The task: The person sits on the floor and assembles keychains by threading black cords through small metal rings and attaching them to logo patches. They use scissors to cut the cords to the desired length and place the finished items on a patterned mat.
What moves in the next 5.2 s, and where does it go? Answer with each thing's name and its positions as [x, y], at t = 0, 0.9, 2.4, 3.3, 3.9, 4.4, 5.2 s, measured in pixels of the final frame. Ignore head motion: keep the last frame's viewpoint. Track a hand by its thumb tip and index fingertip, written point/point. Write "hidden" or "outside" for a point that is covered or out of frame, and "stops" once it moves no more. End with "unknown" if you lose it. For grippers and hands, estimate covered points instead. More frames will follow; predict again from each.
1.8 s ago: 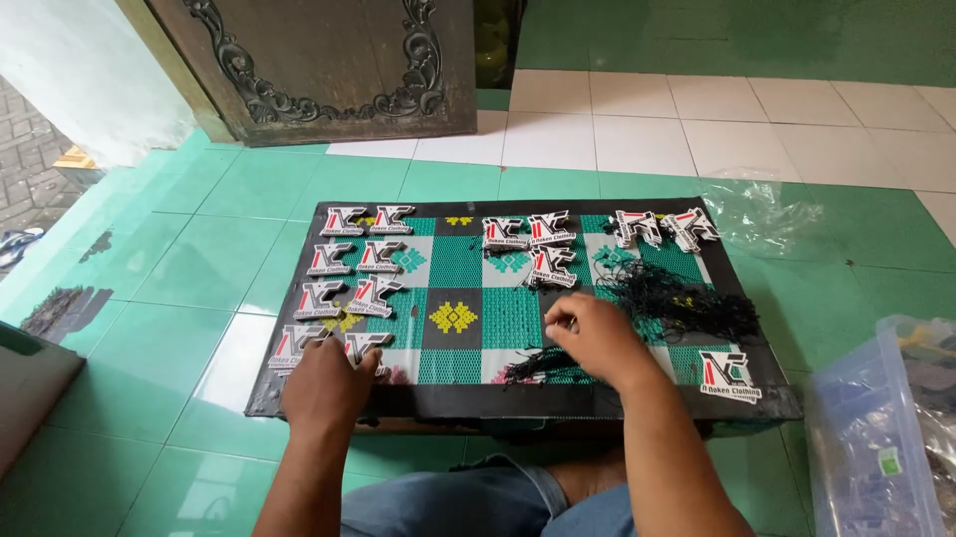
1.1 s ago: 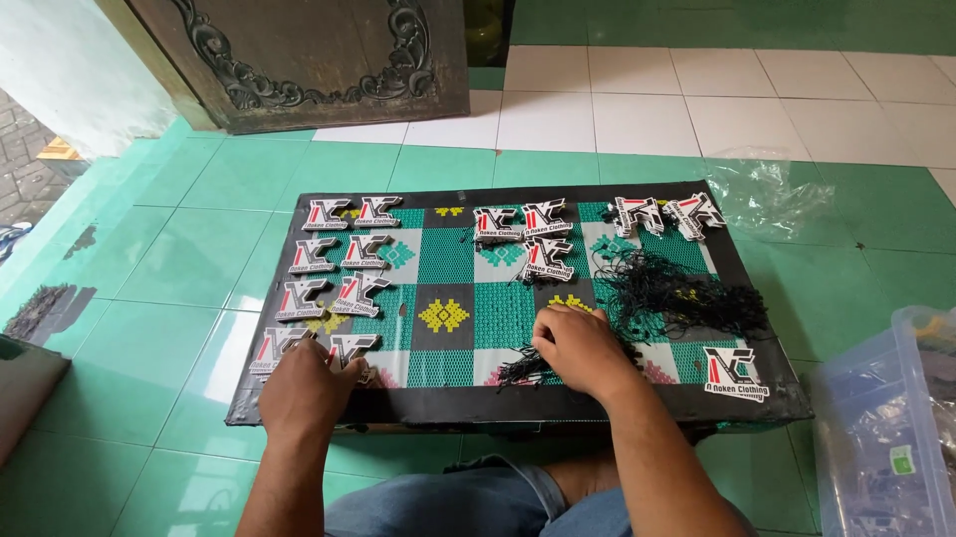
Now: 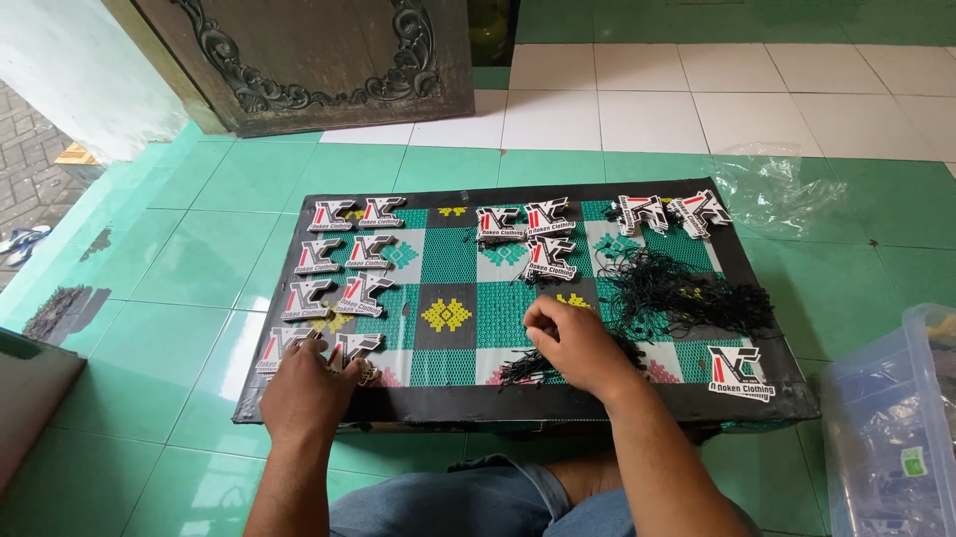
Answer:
white logo tag: [356, 348] [330, 346] [406, 338] [392, 341] [458, 335] [484, 328] [503, 338]
thin black cord: hidden [553, 291] [549, 299] [534, 324] [525, 336] [505, 344] [510, 340]
left hand: [362, 360]/[327, 351] [344, 347]/[332, 364] [425, 339]/[395, 325] [413, 333]/[389, 317] [468, 337]/[461, 349] [486, 346]/[479, 331] [502, 350]/[504, 334]
right hand: [530, 333]/[526, 332] [557, 295]/[553, 294] [556, 299]/[546, 300] [539, 324]/[537, 329] [527, 340]/[525, 342] [510, 337]/[511, 328] [511, 340]/[505, 313]

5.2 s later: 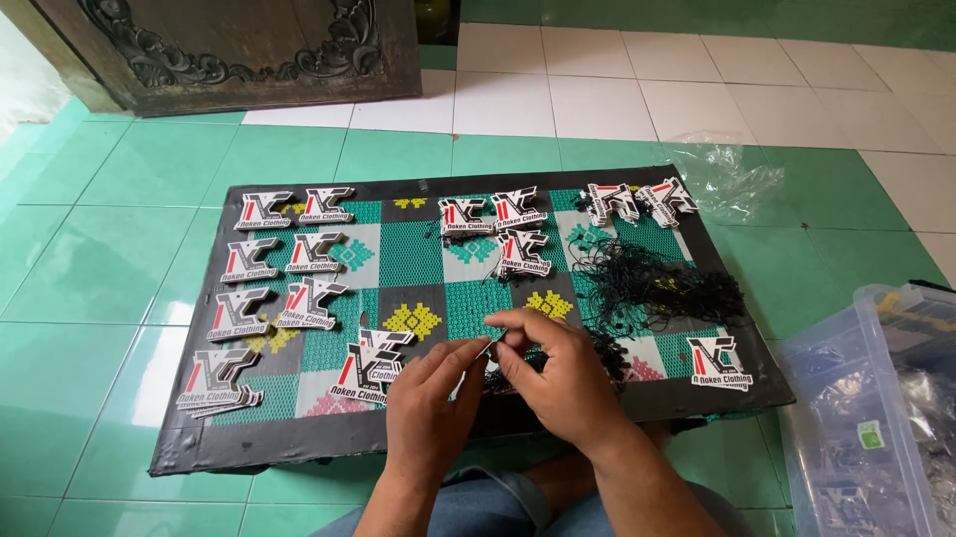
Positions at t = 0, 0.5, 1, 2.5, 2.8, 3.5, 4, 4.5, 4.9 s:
white logo tag: [485, 348] [472, 338] [479, 341] [487, 363] [489, 372] [479, 370] [479, 361] [440, 357] [442, 356]
left hand: [485, 361]/[486, 342] [475, 359]/[471, 347] [484, 362]/[481, 342] [473, 367]/[486, 351] [480, 380]/[493, 362] [477, 379]/[484, 361] [468, 371]/[477, 356] [442, 364]/[444, 348] [441, 362]/[443, 347]
right hand: [496, 350]/[486, 319] [499, 344]/[493, 313] [499, 342]/[493, 315] [499, 362]/[490, 354] [504, 377]/[485, 358] [500, 358]/[495, 361] [511, 343]/[503, 350] [530, 344]/[523, 352] [540, 336]/[538, 334]

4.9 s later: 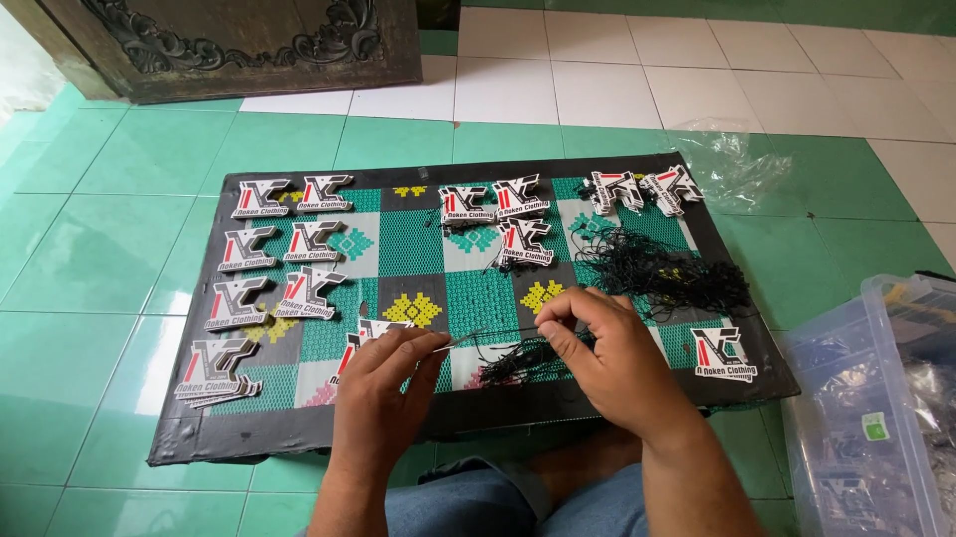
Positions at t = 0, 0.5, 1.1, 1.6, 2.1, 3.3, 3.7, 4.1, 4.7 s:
white logo tag: [442, 348] [443, 349] [449, 342] [446, 337] [463, 334] [465, 363] [460, 318] [447, 272] [437, 283]
thin black cord: [496, 333] [493, 332] [477, 352] [464, 356] [469, 350] hidden hidden hidden hidden
left hand: [441, 354]/[443, 339] [447, 354]/[449, 336] [446, 359]/[444, 346] [447, 356]/[437, 352] [461, 361]/[457, 359] [451, 370]/[449, 370] [447, 327]/[441, 310] [433, 265]/[425, 250] [424, 280]/[403, 276]
right hand: [541, 328]/[539, 326] [552, 318]/[546, 322] [516, 350]/[509, 349] [461, 364]/[464, 349] [472, 351]/[478, 353] [489, 367]/[480, 354] [461, 353]/[464, 347] [535, 312]/[531, 295] [573, 308]/[567, 297]

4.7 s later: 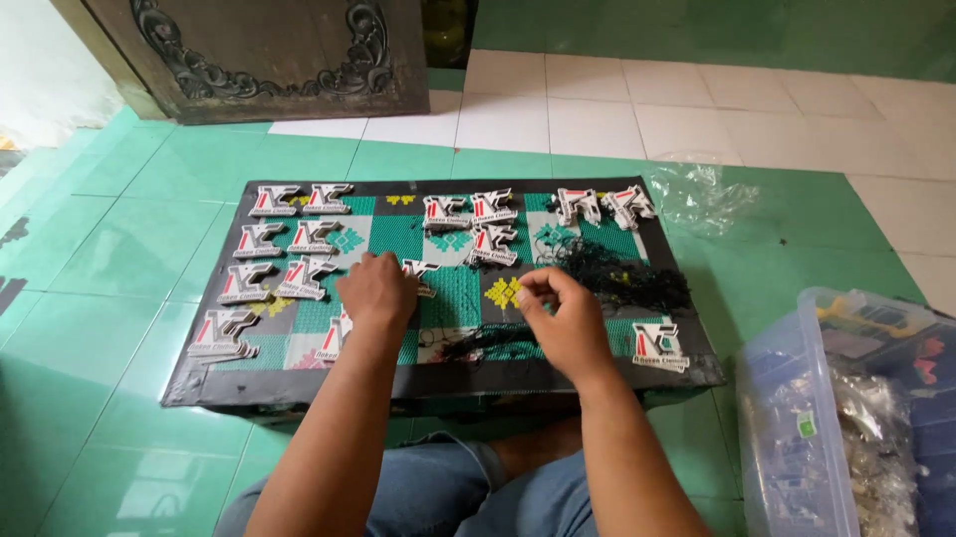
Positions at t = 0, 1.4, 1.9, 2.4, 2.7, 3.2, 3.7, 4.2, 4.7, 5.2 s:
white logo tag: [335, 340] [335, 325] [416, 265] [436, 285] [440, 289] [444, 288] [445, 288] [437, 294] stops
thin black cord: hidden [492, 277] [503, 264] [455, 292] stops
left hand: [409, 275]/[393, 272] [349, 321]/[335, 310] [419, 276]/[410, 278] [436, 304]/[426, 292] [439, 307]/[432, 295] [441, 307]/[433, 294] [446, 308]/[442, 295] [437, 309]/[428, 306] [444, 311]/[436, 310] [448, 311]/[440, 308]
right hand: [524, 296]/[520, 287] [499, 271]/[499, 258] [512, 259]/[513, 252] [459, 288]/[465, 281] [458, 289]/[463, 282] stops

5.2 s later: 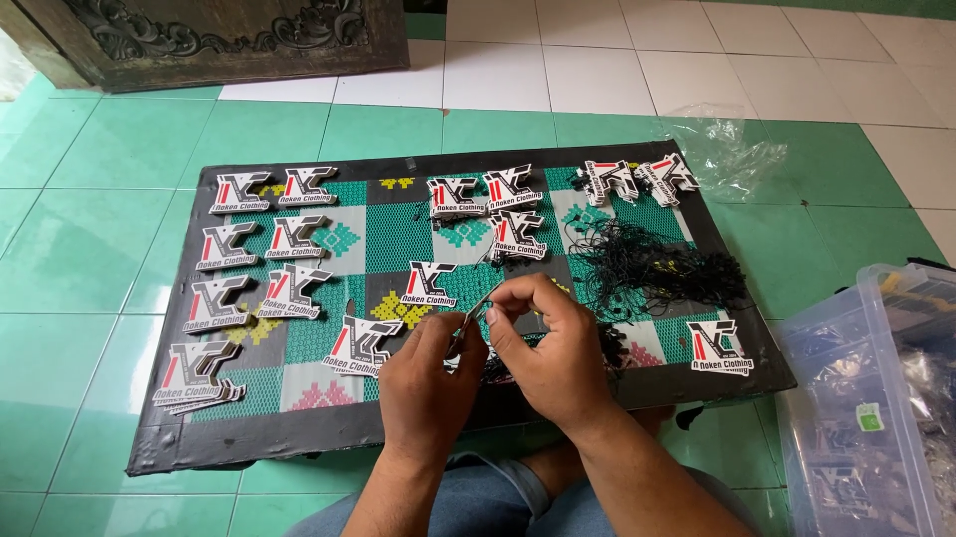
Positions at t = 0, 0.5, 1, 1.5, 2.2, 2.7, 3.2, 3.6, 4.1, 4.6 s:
white logo tag: [469, 318] [472, 324] [470, 322] [470, 311] [471, 311] [473, 313] [478, 318] [478, 328] [464, 333] [439, 323]
left hand: [475, 329]/[466, 329] [475, 327]/[474, 323] [475, 329]/[469, 324] [473, 328]/[461, 324] [471, 328]/[460, 325] [471, 330]/[463, 324] [480, 333]/[470, 324] [477, 334]/[479, 327] [471, 342]/[468, 331] [448, 332]/[444, 325]
right hand: [492, 313]/[491, 302] [493, 310]/[490, 299] [491, 311]/[488, 305] [492, 313]/[488, 306] [499, 308]/[496, 306] [498, 307]/[497, 311] [495, 314]/[493, 310] [502, 330]/[490, 280] [492, 324]/[483, 308] [509, 304]/[501, 303]

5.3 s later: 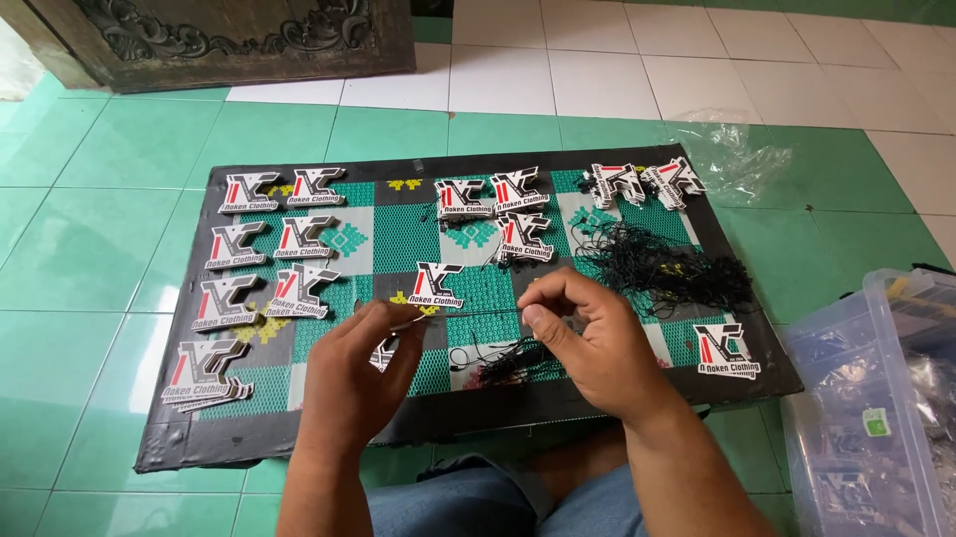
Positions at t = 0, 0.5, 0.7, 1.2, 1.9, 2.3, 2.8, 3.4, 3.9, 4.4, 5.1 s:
white logo tag: [411, 321] [452, 327] [455, 309] [417, 291] [430, 280] [432, 282] [434, 285] stops
left hand: [424, 336]/[422, 320] [439, 339]/[439, 334] [435, 315]/[438, 317] [407, 293]/[407, 285] [424, 276]/[413, 254] [430, 286]/[411, 262] [457, 297]/[413, 267] [440, 321]/[419, 276] [442, 313]/[418, 274] [424, 356]/[417, 337] [382, 362]/[342, 348]
right hand: [530, 312]/[521, 309] [481, 327]/[479, 324] [457, 333]/[457, 327] [494, 310]/[489, 300] [529, 290]/[523, 281] [553, 280]/[546, 271] [558, 281]/[549, 271] [551, 287]/[542, 273] [484, 356]/[485, 357] [463, 346]/[475, 336] [487, 313]/[487, 308]

